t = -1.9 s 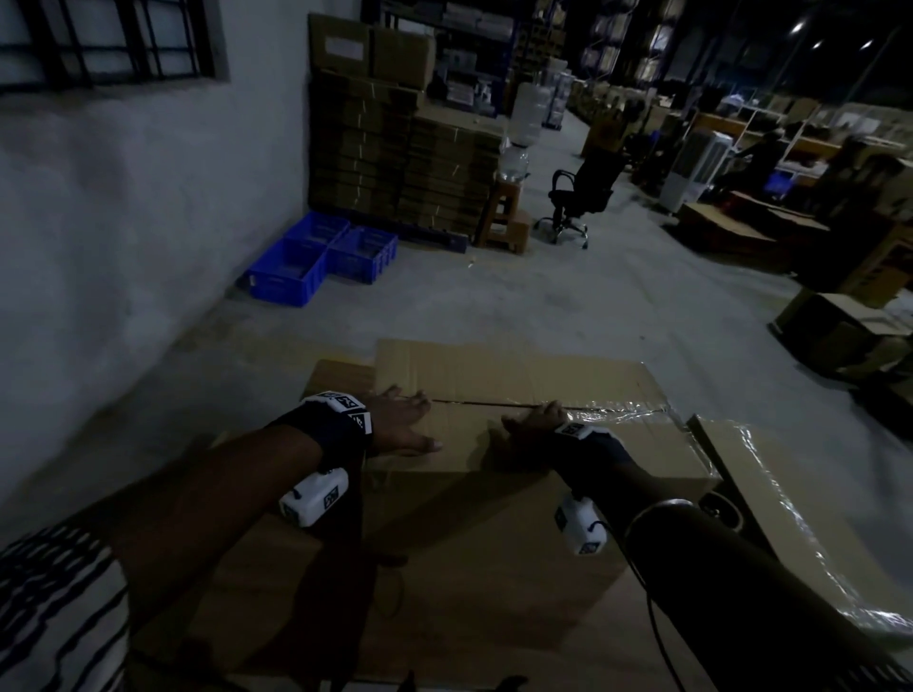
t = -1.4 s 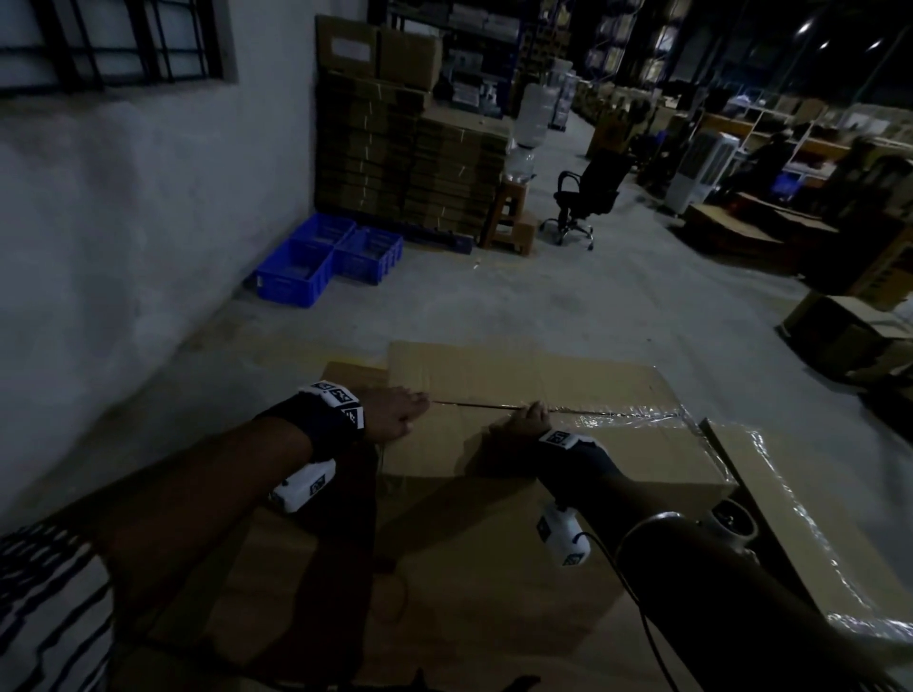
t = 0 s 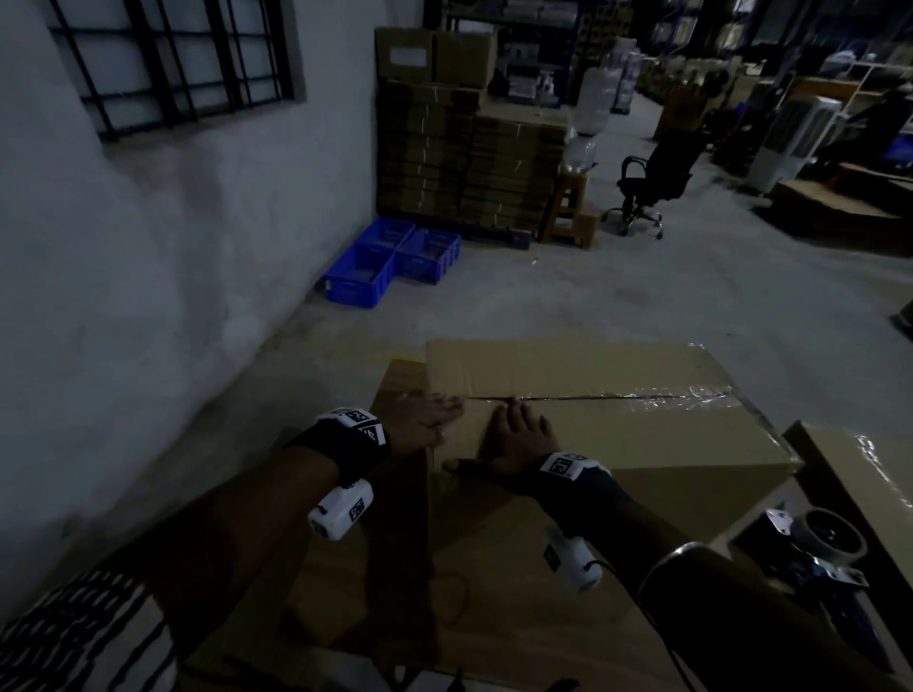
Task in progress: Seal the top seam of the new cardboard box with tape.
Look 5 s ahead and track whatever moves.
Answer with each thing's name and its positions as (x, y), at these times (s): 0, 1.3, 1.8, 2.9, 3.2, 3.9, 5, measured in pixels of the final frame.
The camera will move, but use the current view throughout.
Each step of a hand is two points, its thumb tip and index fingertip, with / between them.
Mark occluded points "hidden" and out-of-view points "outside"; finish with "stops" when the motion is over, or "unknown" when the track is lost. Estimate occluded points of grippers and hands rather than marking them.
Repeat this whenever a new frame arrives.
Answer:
taped brown cardboard box: (592, 432) (629, 441) (617, 432) (624, 419) (629, 417) (629, 420) (618, 414)
left hand: (448, 434)/(463, 402) (532, 506)/(541, 475) (564, 520)/(548, 486) (621, 494)/(640, 464) (625, 491)/(644, 460) (597, 478)/(615, 438) (525, 447)/(517, 400)
right hand: (452, 463)/(503, 401) (609, 531)/(593, 438) (580, 547)/(598, 519) (681, 527)/(705, 506) (681, 536)/(692, 518) (663, 514)/(704, 471) (607, 485)/(636, 465)

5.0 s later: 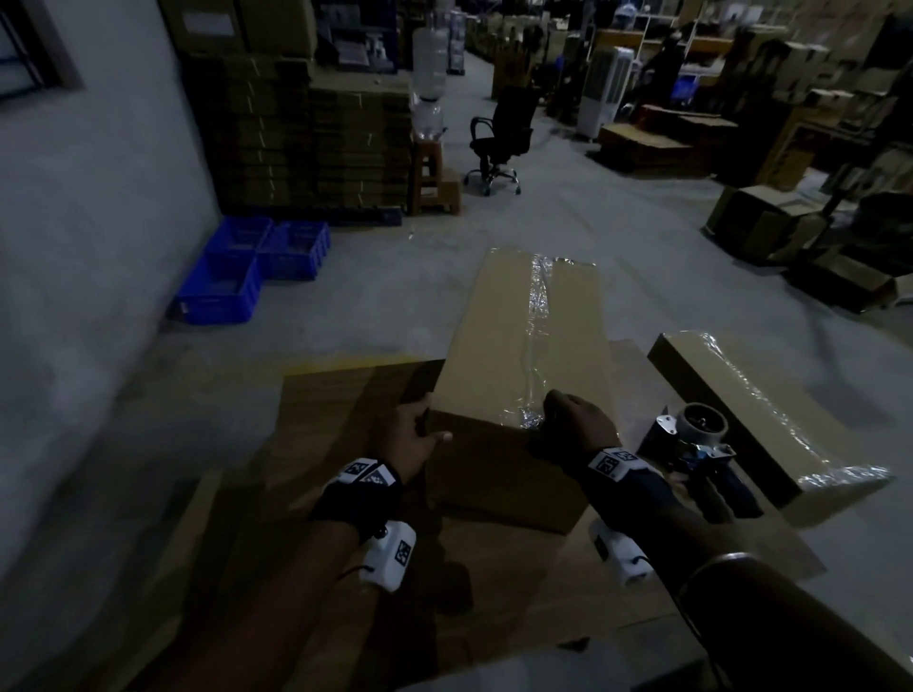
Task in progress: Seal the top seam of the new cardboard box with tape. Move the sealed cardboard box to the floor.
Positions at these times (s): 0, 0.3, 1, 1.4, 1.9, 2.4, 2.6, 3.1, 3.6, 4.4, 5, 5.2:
taped brown cardboard box: (525, 378) (524, 378) (530, 373) (529, 374) (604, 341) outside outside outside outside outside outside outside
left hand: (448, 436)/(428, 391) (450, 422)/(434, 397) (463, 370)/(436, 378) (475, 377)/(442, 382) (539, 330)/(493, 321) (873, 409)/(797, 389) outside outside outside (869, 688)/(851, 658) (871, 682)/(842, 646) outside/(887, 642)
right hand: (531, 447)/(552, 421) (533, 451)/(549, 422) (580, 398)/(599, 432) (577, 396)/(585, 415) (658, 369)/(672, 404) outside outside outside outside outside outside outside

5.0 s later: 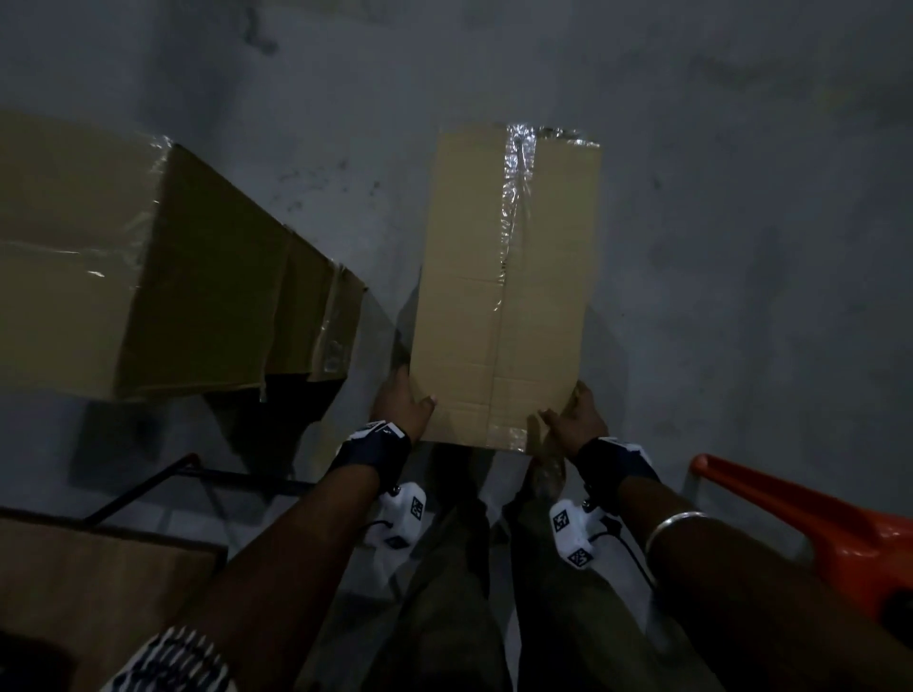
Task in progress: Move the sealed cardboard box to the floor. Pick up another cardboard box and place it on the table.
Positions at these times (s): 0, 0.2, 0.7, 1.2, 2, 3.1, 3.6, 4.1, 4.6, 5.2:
taped brown cardboard box: (504, 288) (477, 311) stops
left hand: (432, 393)/(401, 368) (436, 388)/(403, 359) (276, 466)/(248, 427) outside outside unknown
right hand: (538, 408)/(572, 381) (539, 391)/(575, 361) (381, 416)/(406, 386) outside outside unknown

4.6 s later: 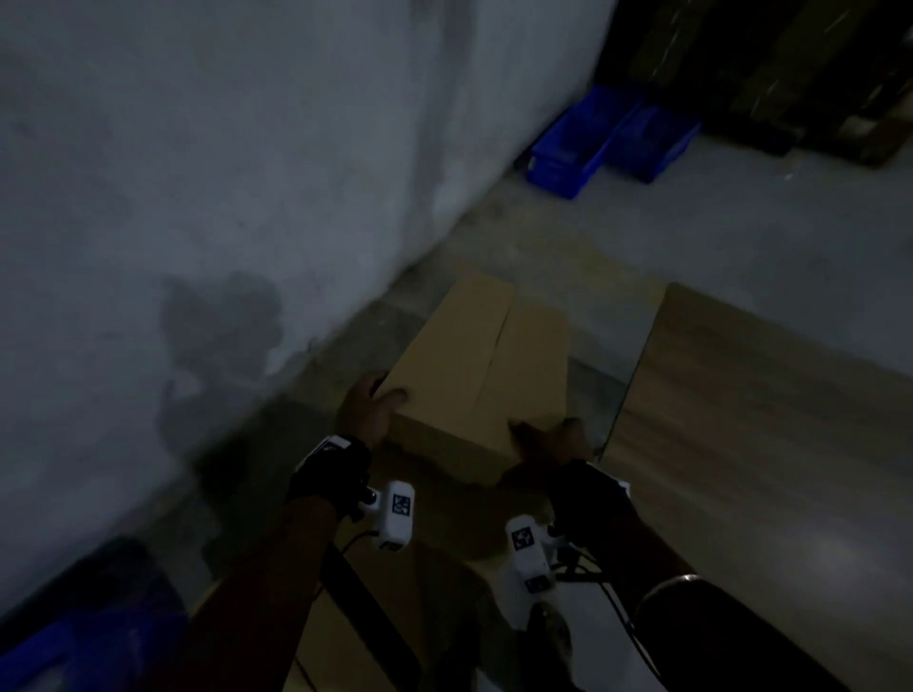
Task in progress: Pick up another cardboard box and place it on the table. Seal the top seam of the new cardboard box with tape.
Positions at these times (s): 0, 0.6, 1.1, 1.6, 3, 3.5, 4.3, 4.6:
brown cardboard box: (482, 378) (714, 348) outside outside outside stops
left hand: (408, 385)/(398, 371) (621, 376)/(613, 363) outside outside outside outside outside outside
right hand: (515, 425)/(558, 417) (808, 414)/(867, 410) outside outside outside unknown

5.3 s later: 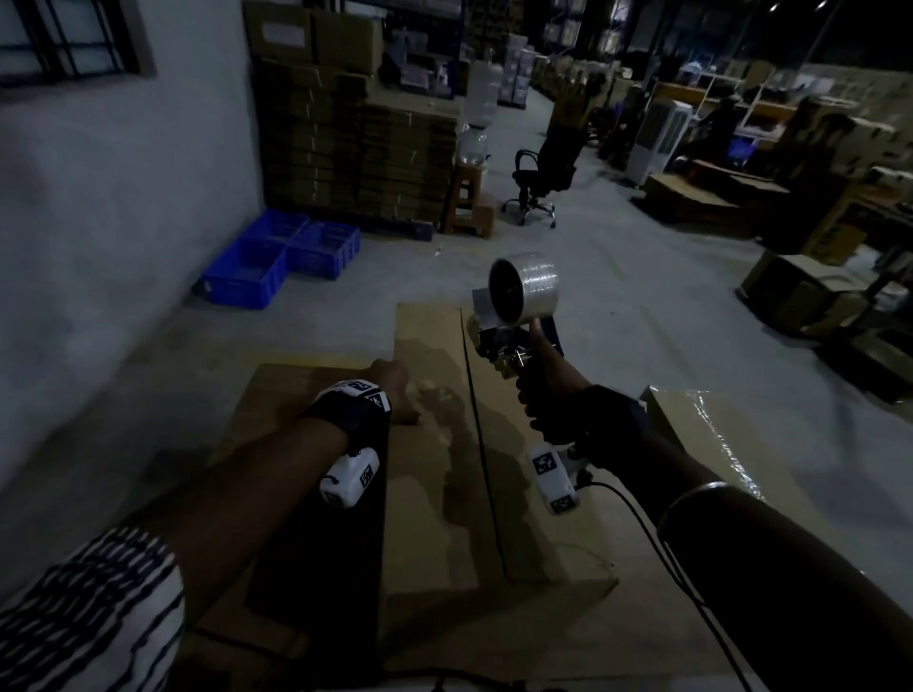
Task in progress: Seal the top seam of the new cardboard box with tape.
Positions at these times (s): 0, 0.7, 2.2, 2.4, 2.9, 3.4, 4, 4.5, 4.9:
handheld tape dispenser: (518, 325) (528, 307) (516, 289) (519, 291) (508, 298) (506, 309) (501, 318) (494, 315) (496, 329)
left hand: (426, 416)/(396, 398) (453, 303)/(447, 314) (474, 281)/(471, 301) (471, 303)/(469, 314) (479, 287)/(461, 305) (464, 304)/(460, 300) (467, 318)/(454, 319) (461, 314)/(460, 315) (462, 309)/(458, 310)
right hand: (531, 318)/(526, 382) (553, 304)/(520, 356) (533, 285)/(490, 320) (536, 286)/(493, 318) (528, 291)/(482, 319) (526, 306)/(491, 319) (514, 308)/(503, 309) (511, 309)/(493, 302) (507, 314)/(488, 325)

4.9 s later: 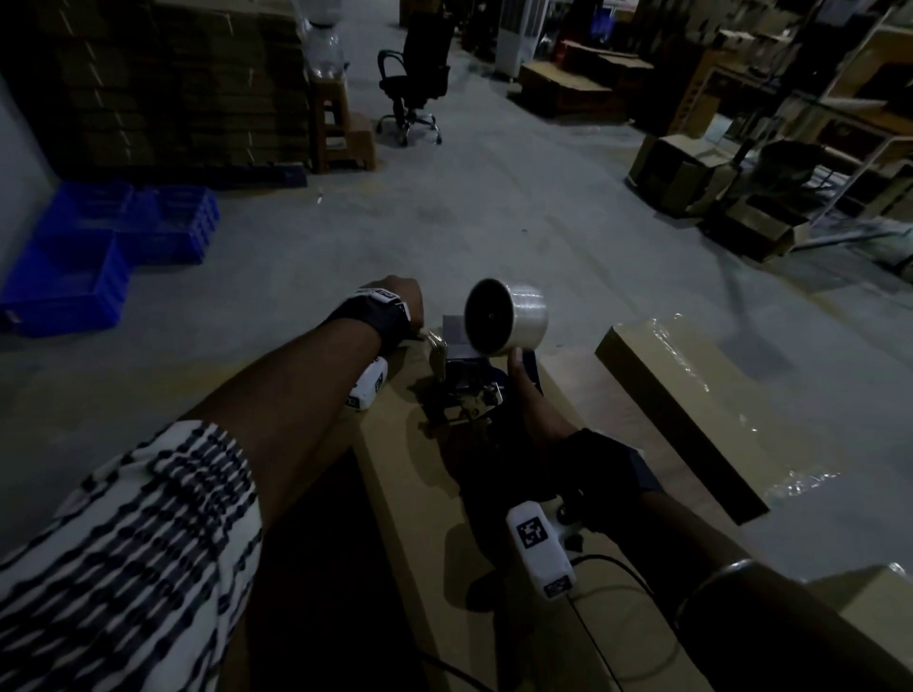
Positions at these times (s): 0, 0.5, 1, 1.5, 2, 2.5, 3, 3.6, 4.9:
handheld tape dispenser: (485, 360) (514, 413) (513, 421) (511, 432) (540, 486) (543, 481) (543, 433) (556, 452) (614, 515)
left hand: (414, 320)/(409, 323) (429, 335)/(406, 334) (438, 360)/(439, 339) (442, 393)/(456, 373) (449, 407)/(456, 381) (435, 479)/(458, 451) (464, 434)/(482, 402) (487, 429)/(491, 388) (495, 493)/(520, 456)
right hand: (506, 345)/(473, 356) (542, 401)/(501, 410) (546, 404)/(506, 414) (544, 420)/(497, 430) (577, 480)/(521, 478) (583, 475)/(528, 476) (575, 415)/(531, 428) (593, 436)/(550, 444) (659, 506)/(595, 515)

